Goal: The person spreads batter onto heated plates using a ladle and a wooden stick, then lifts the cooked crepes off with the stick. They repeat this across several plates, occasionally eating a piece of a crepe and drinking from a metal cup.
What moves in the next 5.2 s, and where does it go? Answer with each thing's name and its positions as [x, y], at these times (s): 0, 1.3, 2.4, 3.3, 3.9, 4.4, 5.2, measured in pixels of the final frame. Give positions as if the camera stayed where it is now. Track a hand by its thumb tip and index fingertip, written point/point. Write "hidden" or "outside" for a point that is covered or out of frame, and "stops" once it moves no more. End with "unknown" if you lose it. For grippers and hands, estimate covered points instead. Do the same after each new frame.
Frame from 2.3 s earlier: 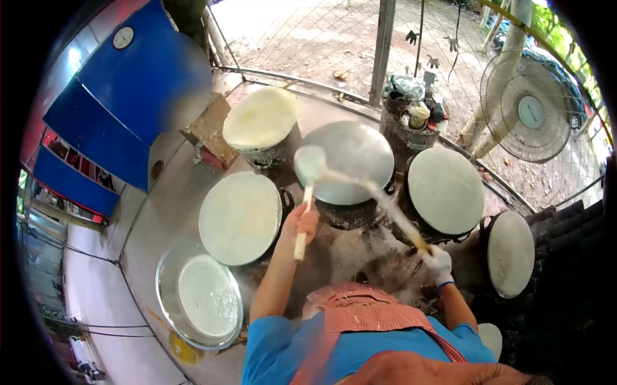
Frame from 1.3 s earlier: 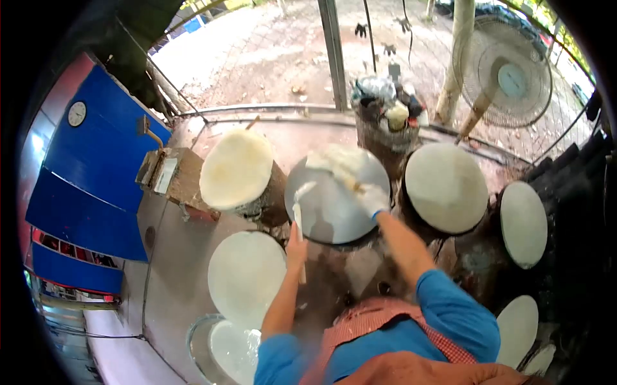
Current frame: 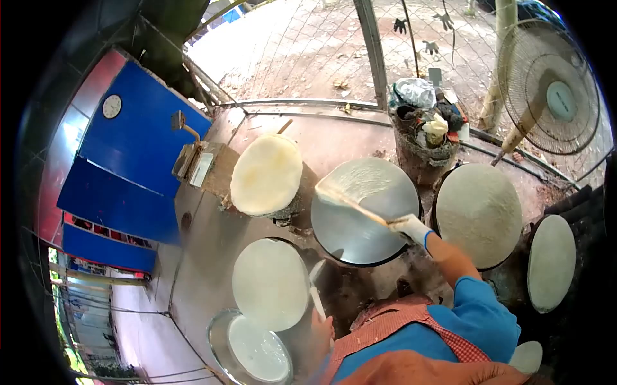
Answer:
metal ladle with pale handle: [315, 291] [324, 319] [307, 349] [319, 339] [336, 325] [313, 332] [311, 290]
long flat wooden stick: [359, 209] [368, 233] [391, 273] [396, 249] [410, 204] [412, 212] [406, 226]
left hand: [333, 319]/[319, 305] [342, 343]/[329, 333] [314, 376]/[307, 361] [328, 364]/[324, 353] [348, 350]/[342, 340] [327, 355]/[325, 349] [317, 299]/[317, 303]
right hand: [396, 227]/[393, 223] [410, 216]/[404, 217] [400, 305]/[404, 296] [402, 277]/[405, 271] [422, 235]/[423, 228] [415, 242]/[413, 238] [419, 248]/[422, 241]

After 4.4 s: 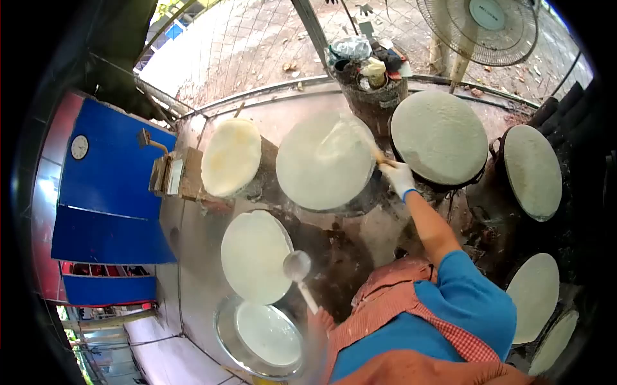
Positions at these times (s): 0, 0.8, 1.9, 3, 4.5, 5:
metal ladle with pale handle: [302, 285] [289, 241] [329, 274] [444, 320] [508, 311] [498, 306]
long flat wooden stick: [366, 144] [364, 157] [368, 257] [488, 334] outside hidden
large round crepe: [533, 296] [533, 296] [533, 296] [530, 304] [551, 343] [568, 340]
left hand: [323, 307]/[319, 301] [297, 249]/[298, 253] [325, 285]/[339, 280] [429, 326]/[443, 330] [496, 319]/[502, 323] [486, 313]/[494, 316]
right hand: [378, 171]/[376, 169] [383, 174]/[384, 168] [393, 280]/[398, 270] [512, 346]/[514, 343] [538, 377]/[536, 378] unknown

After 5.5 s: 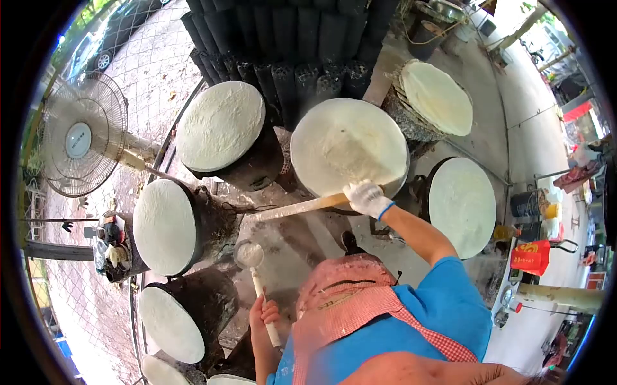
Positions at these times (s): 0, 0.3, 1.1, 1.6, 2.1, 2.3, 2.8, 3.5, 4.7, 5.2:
metal ladle with pale handle: [256, 281] [270, 245] [325, 158] [301, 170] [267, 299] [300, 367] outside hidden hidden hidden
long flat wooden stick: [304, 206] [367, 187] [371, 165] [361, 172] [327, 203] [264, 251] [263, 373] [202, 224] [151, 155] [366, 120]
folded piece of crepe: [118, 258] [118, 258] [118, 258] [118, 258] [118, 258] [118, 258] [118, 258] [118, 258] [114, 232] [298, 239]
left hand: [259, 296]/[263, 286] [271, 258]/[278, 250] [331, 164]/[329, 175] [298, 181]/[302, 191] [282, 315]/[281, 305] [315, 368]/[306, 361] [346, 384]/[345, 383] [212, 339]/[205, 342] [118, 241]/[110, 238] [299, 261]/[262, 221]
right hand: [353, 196]/[354, 191] [386, 212]/[389, 197] [401, 207]/[403, 199] [387, 220]/[382, 215] [378, 220]/[371, 211] [327, 251]/[317, 242] [292, 351]/[285, 343] [249, 241]/[242, 225] [176, 231]/[178, 224] [309, 246]/[307, 220]

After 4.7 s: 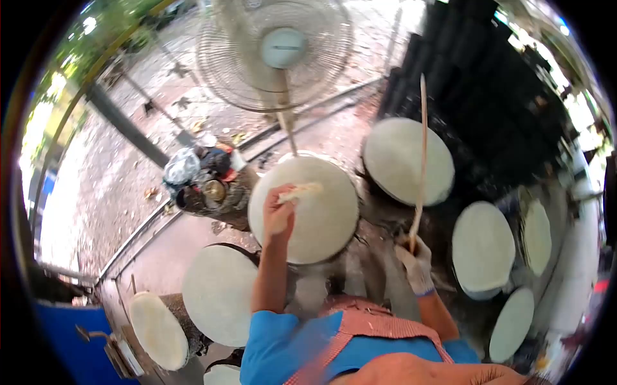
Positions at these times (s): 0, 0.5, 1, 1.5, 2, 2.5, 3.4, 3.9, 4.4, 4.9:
long flat wooden stick: [422, 168] [551, 263] [545, 289] [549, 298] [520, 312] [518, 288] [501, 221] [584, 221] [551, 278] [559, 263]
large round crepe: [483, 246] [483, 246] [483, 246] [483, 246] [483, 246] [483, 246] [492, 229] [539, 193] [534, 239] [538, 238]
folded piece of crepe: [301, 192] [495, 305] [501, 321] [490, 337] outside [526, 384] [520, 366] [553, 332] [570, 297] [543, 274]
left hand: [295, 204]/[287, 192] [488, 319]/[499, 289] [490, 331]/[508, 305] [496, 343]/[497, 334] outside outside [516, 366]/[513, 366] [551, 329]/[548, 329] [570, 283]/[570, 279] [543, 279]/[543, 270]
right hand: [399, 249]/[401, 244] [500, 312]/[504, 297] [504, 330]/[507, 317] [496, 339]/[506, 324] [489, 341]/[491, 338] [500, 325]/[505, 320] [528, 244]/[529, 238] [578, 217]/[577, 216] [541, 267]/[542, 267] [543, 273]/[540, 276]

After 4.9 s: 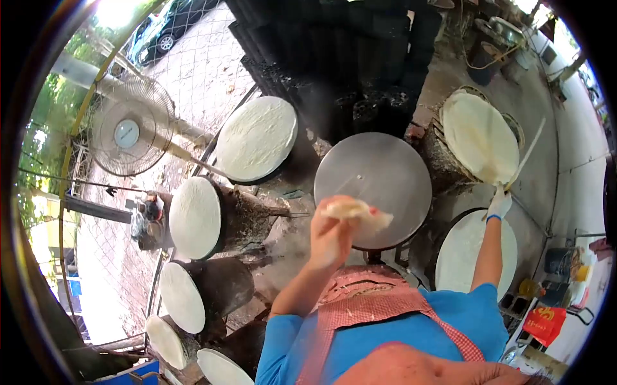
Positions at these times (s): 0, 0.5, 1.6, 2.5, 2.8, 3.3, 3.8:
long flat wooden stick: [524, 159] [382, 220] [461, 219] [436, 142] [430, 145] [383, 204] [196, 237]
folded piece of crepe: [356, 213] [239, 381] outside [302, 287] [282, 305] [249, 297] [217, 306]
left hand: [350, 225]/[349, 206] outside/[227, 381] outside [311, 286]/[315, 282] [283, 301]/[285, 296] [248, 296]/[252, 292] [216, 305]/[215, 301]
right hand: [499, 181]/[500, 186] [384, 263]/[383, 270] [431, 250]/[432, 248] [438, 190]/[436, 185] [435, 194]/[436, 188] [362, 248]/[372, 242] [229, 277]/[228, 272]

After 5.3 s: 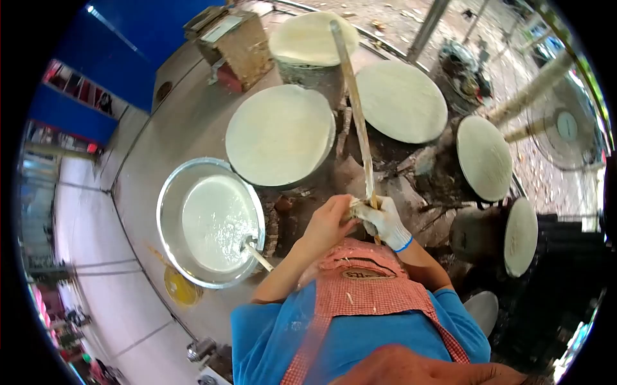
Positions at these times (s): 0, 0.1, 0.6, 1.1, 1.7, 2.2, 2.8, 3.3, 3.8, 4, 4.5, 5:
metal ladle with pale handle: [256, 254] [256, 254] [256, 254] [256, 254] [256, 254] [256, 254] [256, 254] [256, 254] [256, 254] [256, 254] [233, 269] [225, 269]
long flat wooden stick: [356, 116] [323, 129] [287, 190] [221, 141] outside [368, 31] [401, 86] [446, 167] [437, 214] [393, 199] [254, 241] [232, 258]
large round crepe: [281, 135] [281, 135] [278, 134] [263, 126] [248, 27] [313, 43] stops
folded piece of crepe: [355, 208] [342, 209] [302, 257] [282, 272] [300, 230] [286, 197] [260, 129] [468, 349] hidden hidden hidden hidden
left hand: [356, 220]/[351, 196] [344, 218]/[340, 202] [303, 258]/[306, 255] [283, 271]/[282, 268] [299, 228]/[295, 230] [297, 190]/[295, 191] [257, 134]/[245, 126] [448, 355]/[450, 354] [374, 258]/[375, 238] [301, 267]/[286, 256] [237, 272]/[238, 276] [229, 273]/[233, 276]
right hand: [359, 209]/[354, 208] [352, 214]/[347, 213] [334, 166]/[321, 154] [276, 111]/[273, 107] outside [355, 38]/[354, 42] [404, 124]/[407, 125] [436, 226]/[441, 224] [437, 258]/[448, 248] [422, 248]/[424, 234] [289, 242]/[294, 230] [253, 256]/[257, 247]

